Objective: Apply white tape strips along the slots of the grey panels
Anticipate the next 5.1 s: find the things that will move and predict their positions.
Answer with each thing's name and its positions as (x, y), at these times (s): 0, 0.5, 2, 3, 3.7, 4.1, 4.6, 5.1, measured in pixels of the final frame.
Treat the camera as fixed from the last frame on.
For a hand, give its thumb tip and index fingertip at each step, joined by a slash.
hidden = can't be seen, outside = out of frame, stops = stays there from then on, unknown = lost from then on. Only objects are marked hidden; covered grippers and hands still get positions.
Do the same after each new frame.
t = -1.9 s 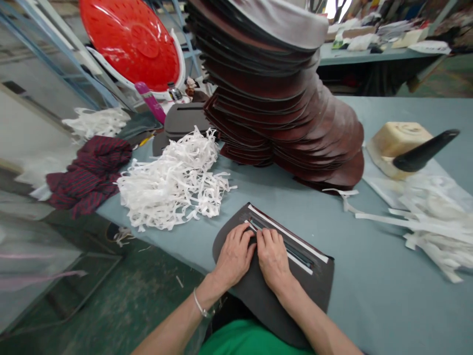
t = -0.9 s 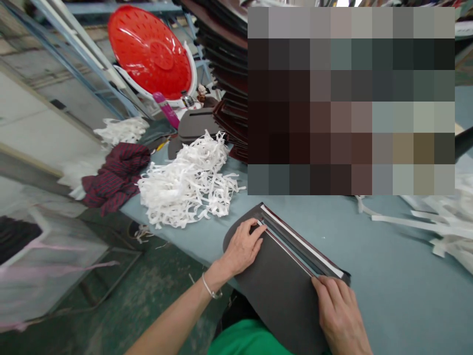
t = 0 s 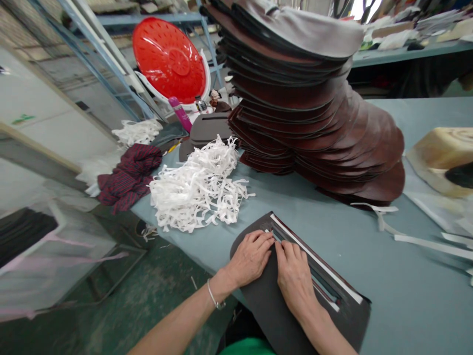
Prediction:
grey slotted panel: (292, 296) (293, 290) (293, 294) (297, 308) (294, 283) (293, 284) (293, 284) (286, 282)
left hand: (269, 252)/(277, 242) (265, 248)/(268, 236) (266, 245)/(273, 234) (276, 274)/(275, 240) (308, 310)/(315, 274) (309, 306)/(318, 279) (312, 312)/(326, 309) (294, 305)/(306, 303)
right hand: (283, 257)/(276, 243) (281, 256)/(274, 241) (279, 253)/(273, 237) (331, 314)/(317, 292) (328, 304)/(322, 295) (333, 313)/(327, 303) (341, 325)/(333, 307) (324, 293)/(316, 278)

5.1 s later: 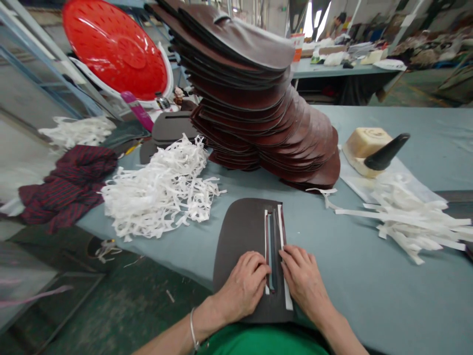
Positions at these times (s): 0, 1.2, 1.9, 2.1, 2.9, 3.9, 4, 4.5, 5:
grey slotted panel: (251, 258) (249, 230) (249, 230) (249, 230) (249, 230) (249, 230) (249, 230) (247, 223) (244, 227)
narrow white tape strip: hidden (207, 213) (254, 239) (259, 262) (253, 248) (252, 249) (253, 248) (251, 250) (248, 244)
left hand: (263, 279)/(272, 275) (204, 214)/(205, 205) (243, 238)/(244, 244) (227, 256)/(228, 262) (213, 243)/(215, 246) (217, 251)/(224, 244) (221, 256)/(228, 242) (228, 261)/(233, 243) (228, 246)/(233, 233)
right hand: (286, 264)/(280, 254) (207, 211)/(214, 216) (265, 239)/(269, 247) (289, 260)/(291, 269) (286, 254)/(289, 258) (290, 253)/(290, 258) (290, 253)/(290, 259) (285, 252)/(280, 251) (272, 245)/(270, 247)

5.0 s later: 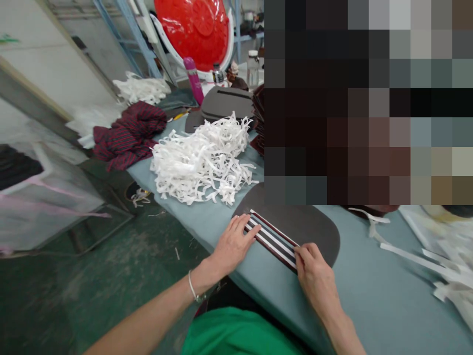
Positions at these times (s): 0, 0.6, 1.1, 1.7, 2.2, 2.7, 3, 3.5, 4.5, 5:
grey slotted panel: (288, 229) (284, 227) (280, 237) (289, 237) (294, 236) (296, 236) (299, 239) (297, 244) (285, 242) (284, 242)
narrow white tape strip: (272, 243) (265, 237) (280, 250) (277, 249) (282, 253) (275, 245) (280, 251) (277, 252) (275, 253) hidden
left hand: (252, 238)/(260, 226) (249, 235)/(251, 223) (249, 234)/(255, 220) (251, 236)/(258, 223) (250, 235)/(257, 225) (251, 235)/(258, 226) (259, 243)/(269, 234) (255, 238)/(260, 220) (251, 237)/(254, 223) (251, 237)/(255, 224)
right hand: (298, 254)/(294, 254) (285, 245)/(287, 246) (259, 233)/(253, 227) (310, 281)/(302, 271) (260, 236)/(256, 228) (284, 260)/(278, 249) (309, 290)/(301, 274) (304, 292)/(294, 273) (263, 234)/(256, 228) (258, 224)/(257, 227)

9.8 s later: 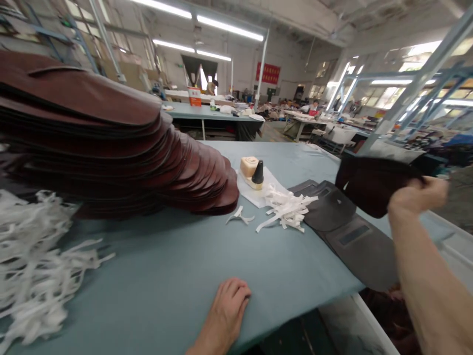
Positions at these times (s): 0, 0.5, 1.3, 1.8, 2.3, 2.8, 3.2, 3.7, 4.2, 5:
grey slotted panel: (377, 184) (336, 207) (210, 314) (208, 324) (196, 316) (198, 310) (188, 319) stops
wide white tape strip: hidden hidden hidden hidden hidden (266, 221) (263, 228) (284, 219) (270, 239) (189, 301)
left hand: (244, 297)/(252, 296) (237, 278)/(244, 279) (168, 290)/(176, 279) unknown
right hand: (402, 175)/(396, 173) (342, 232)/(340, 216) (248, 268)/(250, 265) (260, 296)/(247, 283) (240, 288)/(239, 270) (262, 247)/(255, 241) (272, 229)/(266, 230) (289, 220)/(284, 218) (286, 228)/(278, 221) (223, 275)/(220, 305)

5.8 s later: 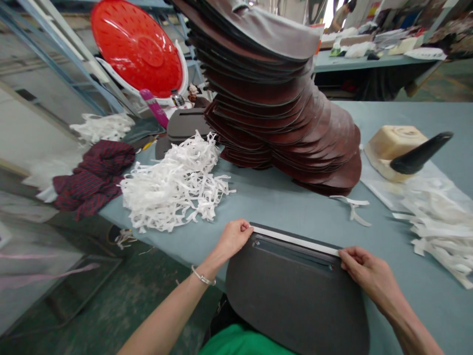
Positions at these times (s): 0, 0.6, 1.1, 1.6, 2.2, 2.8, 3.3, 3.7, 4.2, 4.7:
grey slotted panel: (297, 292) (297, 292) (297, 292) (288, 287) (284, 288) (282, 298) (287, 302) (269, 289) (258, 268) (258, 268)
wide white tape strip: (296, 241) (298, 237) (297, 238) (290, 238) (300, 246) (288, 247) (294, 250) (278, 238) stops
narrow white tape strip: hidden hidden hidden hidden hidden hidden hidden hidden (227, 183) (252, 207)
left hand: (252, 228)/(251, 232) (254, 227)/(250, 232) (254, 227)/(251, 227) (261, 243)/(269, 231) (255, 237)/(258, 219) (255, 235)/(261, 222) (257, 238)/(268, 230) (246, 227)/(254, 223) (222, 199)/(226, 185) (217, 199)/(218, 188)
right hand: (337, 249)/(343, 262) (343, 252)/(343, 260) (344, 254)/(345, 255) (305, 250)/(303, 250) (264, 226)/(258, 224) (307, 261)/(298, 249) (328, 274)/(320, 263) (309, 251)/(312, 254) (231, 193)/(228, 192) (270, 208)/(270, 214)

